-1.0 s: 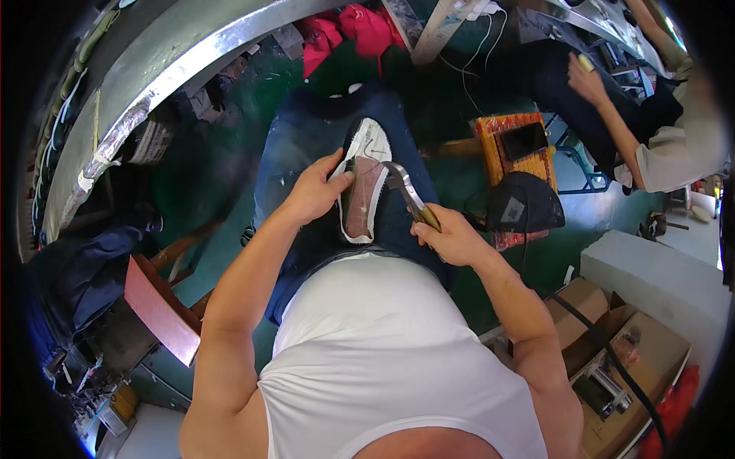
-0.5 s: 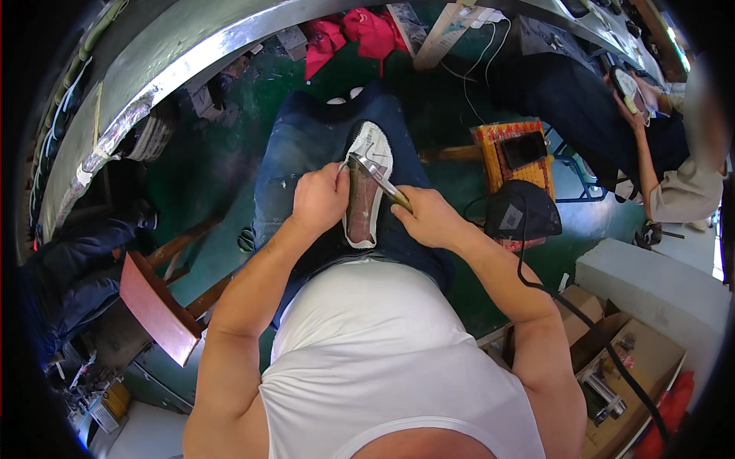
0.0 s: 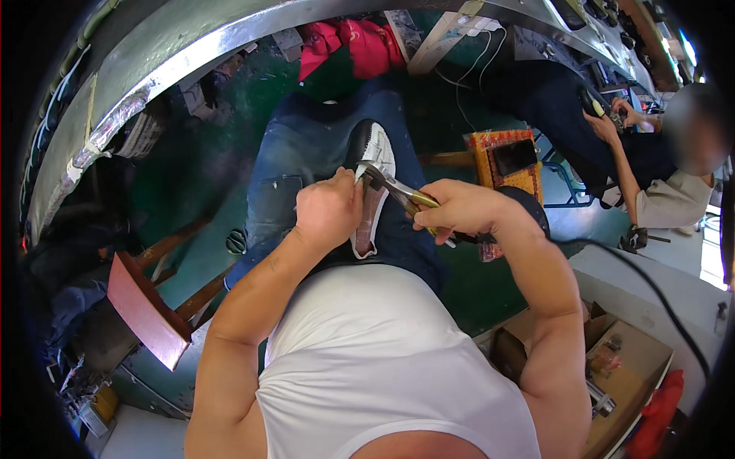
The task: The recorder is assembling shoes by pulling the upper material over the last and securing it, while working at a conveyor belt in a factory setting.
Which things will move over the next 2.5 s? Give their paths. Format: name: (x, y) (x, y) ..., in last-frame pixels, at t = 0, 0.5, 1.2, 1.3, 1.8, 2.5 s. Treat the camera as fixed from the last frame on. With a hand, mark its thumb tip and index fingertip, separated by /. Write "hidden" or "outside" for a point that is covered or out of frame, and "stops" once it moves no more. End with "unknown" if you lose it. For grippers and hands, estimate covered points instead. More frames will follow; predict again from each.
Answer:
shoe on last with white edge and brown insole: (372, 193) (365, 199) (353, 191) (353, 191) (353, 189) (354, 195)
metal lasting pliers with yellowish handles: (402, 193) (393, 182) (382, 193) (386, 184) (388, 190) (398, 164)
left hand: (357, 182)/(351, 180) (335, 164)/(349, 162) (343, 167)/(341, 156) (345, 168)/(341, 157) (349, 158)/(346, 161) (357, 164)/(348, 165)
right hand: (416, 221)/(417, 219) (405, 200)/(421, 194) (387, 212)/(384, 218) (393, 200)/(394, 214) (392, 204)/(387, 218) (403, 179)/(416, 188)

